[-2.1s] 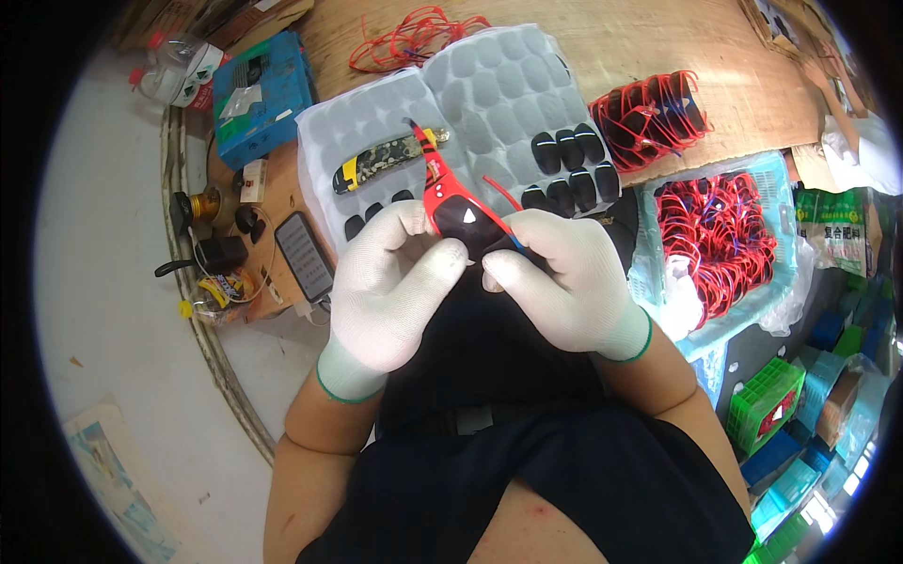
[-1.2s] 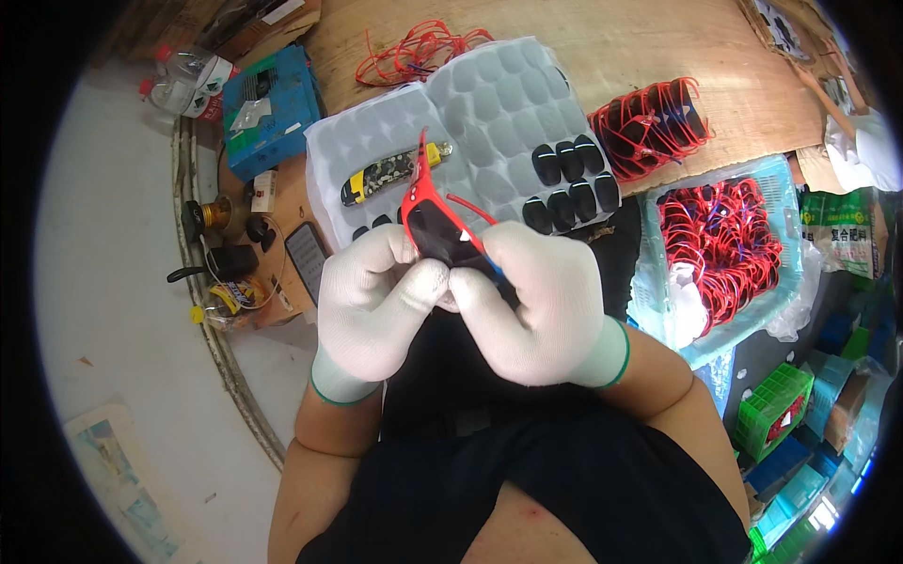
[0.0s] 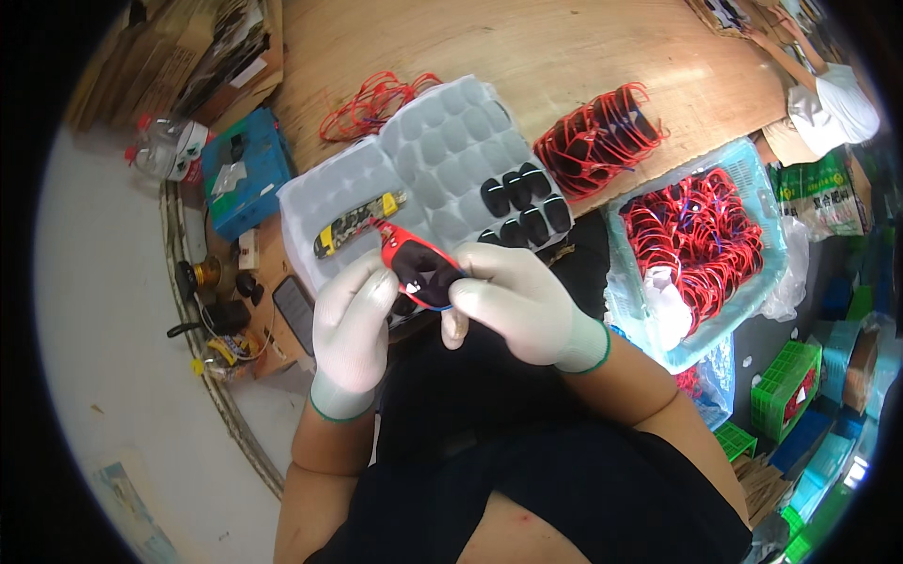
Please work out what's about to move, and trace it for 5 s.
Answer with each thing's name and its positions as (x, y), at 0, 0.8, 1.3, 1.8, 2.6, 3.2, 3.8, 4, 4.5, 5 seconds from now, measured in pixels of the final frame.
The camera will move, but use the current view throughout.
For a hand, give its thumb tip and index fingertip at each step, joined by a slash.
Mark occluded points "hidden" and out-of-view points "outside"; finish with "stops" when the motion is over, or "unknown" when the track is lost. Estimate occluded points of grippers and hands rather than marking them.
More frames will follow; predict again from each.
red and blue sunglasses: (430, 276) (430, 281) (424, 292) (429, 302) (628, 116) (643, 113) stops
red and blue sunglasses frame: hidden hidden hidden hidden hidden (292, 105) (345, 292) (370, 287) (391, 292) (388, 301)
dark sunglass lens: (493, 246) (493, 246) (493, 246) (493, 246) (493, 246) (493, 246) (488, 245) (483, 240) (425, 288) (402, 315)
left hand: (379, 279)/(414, 267) (411, 296)/(422, 289) (411, 307)/(420, 298) (397, 317)/(409, 291) (323, 134)/(314, 139) (290, 126)/(275, 107) (351, 316)/(340, 283) (363, 316)/(375, 289) (387, 310)/(397, 292) (387, 332)/(403, 320)
right hand: (455, 288)/(449, 310) (432, 311)/(461, 306) (443, 293)/(440, 318) (436, 334)/(450, 321) (620, 131)/(624, 124) (632, 149)/(636, 143) (498, 259)/(503, 247) (493, 255)/(491, 232) (416, 302)/(411, 265) (407, 294)/(417, 311)

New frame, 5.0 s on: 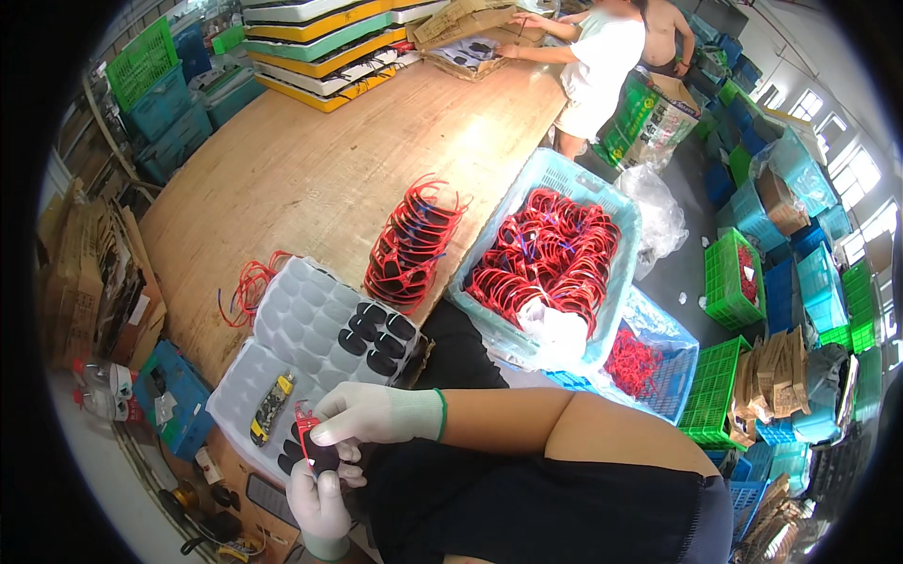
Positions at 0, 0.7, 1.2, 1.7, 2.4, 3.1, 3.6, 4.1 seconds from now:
red and blue sunglasses frame: (310, 448) (305, 446) (304, 462) (335, 479) (335, 402) (321, 421) (312, 442) (319, 442)
dark sunglass lens: (323, 453) (306, 444) (304, 457) (346, 468) hidden hidden hidden hidden
left hand: (321, 469)/(332, 459) (300, 463)/(310, 454) (317, 472)/(301, 453) (331, 485)/(325, 470) (354, 441)/(331, 417) (321, 447)/(290, 419) (280, 442)/(324, 433) (292, 446)/(308, 422)
right hand: (316, 436)/(334, 447) (320, 451)/(328, 460) (323, 463)/(342, 468) (363, 482)/(355, 462) (360, 436)/(317, 389) (347, 447)/(329, 432) (337, 455)/(341, 465) (341, 448)/(350, 450)

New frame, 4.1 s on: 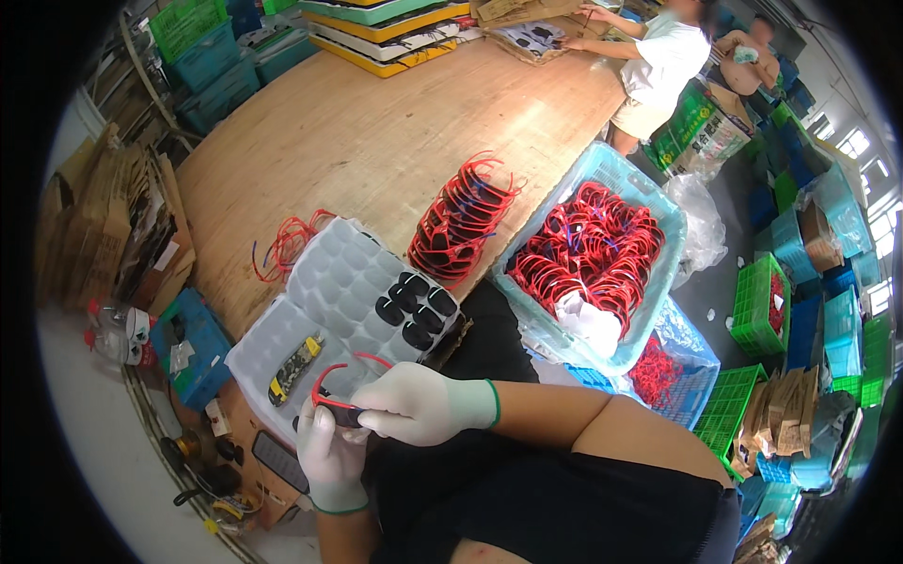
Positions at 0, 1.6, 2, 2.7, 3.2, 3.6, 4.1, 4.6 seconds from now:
red and blue sunglasses frame: (344, 410) (343, 410) (345, 408) (324, 429) (329, 437) (336, 430) (336, 370) (465, 160)
dark sunglass lens: (343, 416) (339, 417) (345, 414) (317, 434) (323, 439) (327, 435) (332, 393) hidden
left hand: (315, 412)/(335, 388) (313, 411)/(333, 403) (318, 412)/(336, 403) (325, 442)/(329, 427) (312, 451)/(323, 426) (322, 444)/(338, 420) (322, 394)/(334, 369) (272, 269)/(265, 282)
right hand: (368, 420)/(375, 422) (367, 422)/(377, 421) (368, 424)/(374, 417) (347, 445)/(356, 438) (347, 452)/(359, 436) (356, 445)/(363, 432) (386, 399)/(353, 390) (481, 189)/(472, 174)

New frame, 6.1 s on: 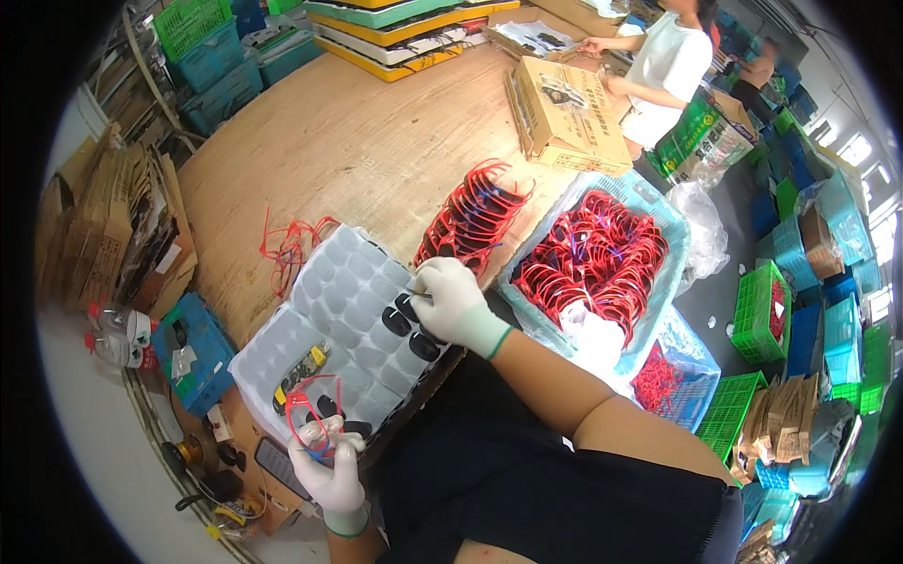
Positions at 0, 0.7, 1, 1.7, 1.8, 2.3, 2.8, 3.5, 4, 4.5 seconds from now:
red and blue sunglasses frame: (319, 434) (341, 410) (347, 408) (347, 416) (350, 418) (340, 419) (337, 431) (370, 401) (376, 411) (348, 428)
dark sunglass lens: (419, 293) (365, 396) (363, 406) (356, 419) (359, 419) (344, 418) (343, 429) (387, 418) hidden hidden
dark sunglass lens: hidden hidden hidden hidden hidden hidden hidden (308, 432) (314, 421) (347, 433)
left hand: (338, 446)/(312, 423) (352, 421)/(356, 413) (359, 418)/(362, 411) (345, 438)/(359, 427) (348, 437)/(360, 427) (346, 430)/(347, 410) (349, 443)/(341, 420) (309, 426)/(298, 420) (323, 416)/(317, 415) (321, 426)/(341, 416)
right hand: (416, 298)/(420, 294) (366, 405)/(354, 385) (368, 413)/(350, 394) (360, 402)/(381, 424) (360, 401)/(380, 423) (360, 423)/(367, 428) (362, 435)/(370, 426) (408, 435)/(361, 377) (393, 435)/(363, 410) (379, 448)/(373, 442)

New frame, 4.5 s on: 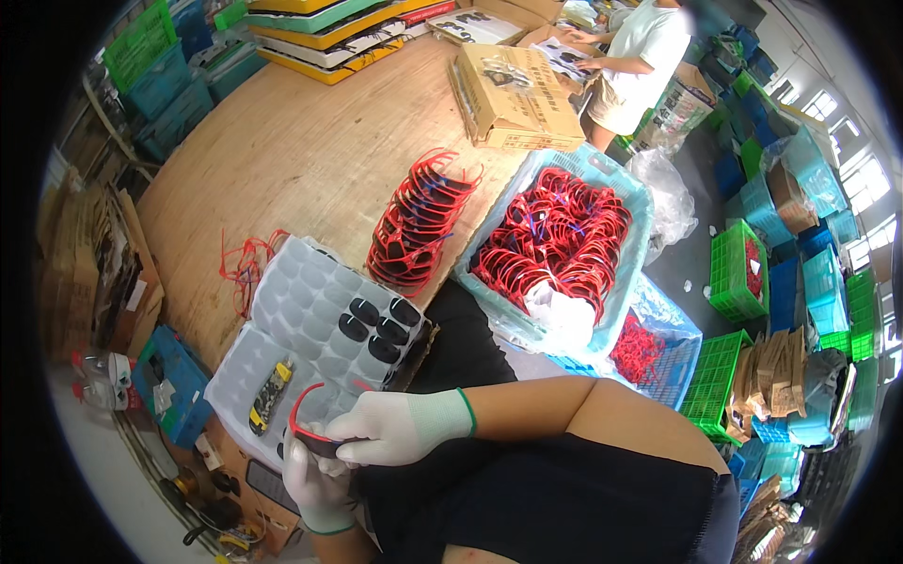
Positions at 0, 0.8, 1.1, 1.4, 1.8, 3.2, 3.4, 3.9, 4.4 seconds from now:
red and blue sunglasses frame: (319, 440) (314, 432) (313, 447) (301, 444) (293, 452) (456, 186) (457, 185) (448, 178) (448, 178)
red and blue sunglasses frame: hidden hidden hidden hidden hidden hidden hidden (241, 288) (177, 290)
dark sunglass lens: (317, 446) (317, 441) (316, 453) (300, 449) (293, 459) hidden hidden hidden hidden
left hand: (293, 441)/(311, 429) (289, 437)/(308, 424) (308, 458)/(311, 449) (306, 461)/(307, 444) (295, 475)/(297, 445) (253, 411)/(258, 406) (219, 311)/(217, 318) (233, 297)/(228, 300) (184, 302)/(175, 295)
right hand: (348, 458)/(342, 452) (347, 446)/(356, 438) (347, 453)/(349, 441) (332, 461)/(337, 451) (329, 473)/(335, 458) (445, 174)/(453, 177) (449, 168)/(459, 173) (486, 246)/(485, 239) (420, 288)/(417, 279)

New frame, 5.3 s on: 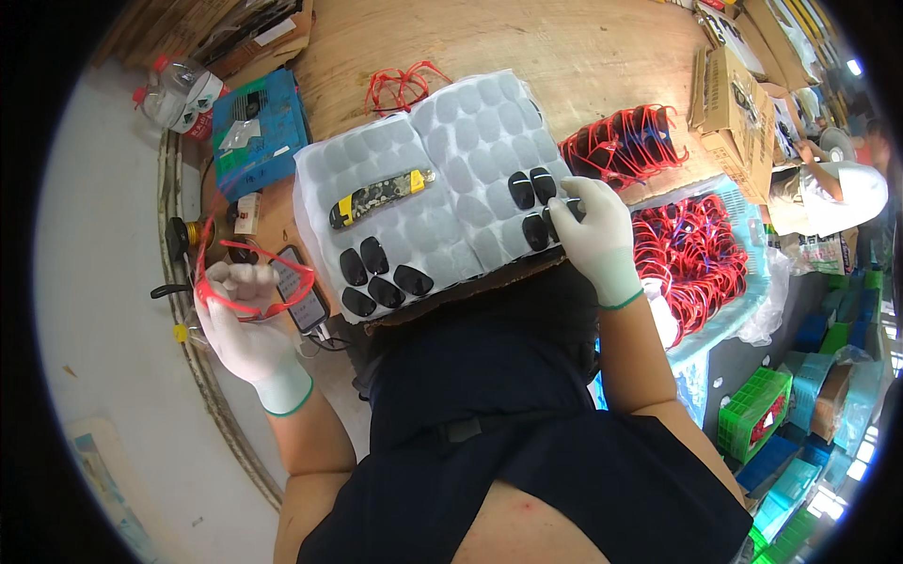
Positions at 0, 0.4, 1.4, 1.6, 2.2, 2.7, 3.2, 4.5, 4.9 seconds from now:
red and blue sunglasses frame: (240, 293) (324, 286) (481, 269) (469, 267) (470, 292) (439, 288) (447, 301) (455, 298) (436, 294)
dark sunglass lens: (574, 210) (557, 222) (507, 265) (483, 272) (478, 293) (441, 285) (446, 303) hidden hidden
dark sunglass lens: hidden hidden hidden hidden hidden hidden hidden (406, 293) (427, 299)
left hand: (222, 287)/(217, 263) (352, 312)/(322, 244) (483, 296)/(474, 261) (475, 294)/(473, 286) (464, 309)/(474, 314) (439, 307)/(451, 276) (450, 327)/(457, 290) (406, 300)/(393, 264) (398, 280)/(423, 270)
right hand: (558, 203)/(567, 188) (551, 227)/(558, 210) (511, 277)/(513, 226) (499, 272)/(500, 236) (492, 272)/(474, 295) (466, 305)/(451, 312) (471, 323)/(481, 327) (462, 328)/(459, 300) (466, 336)/(464, 328)

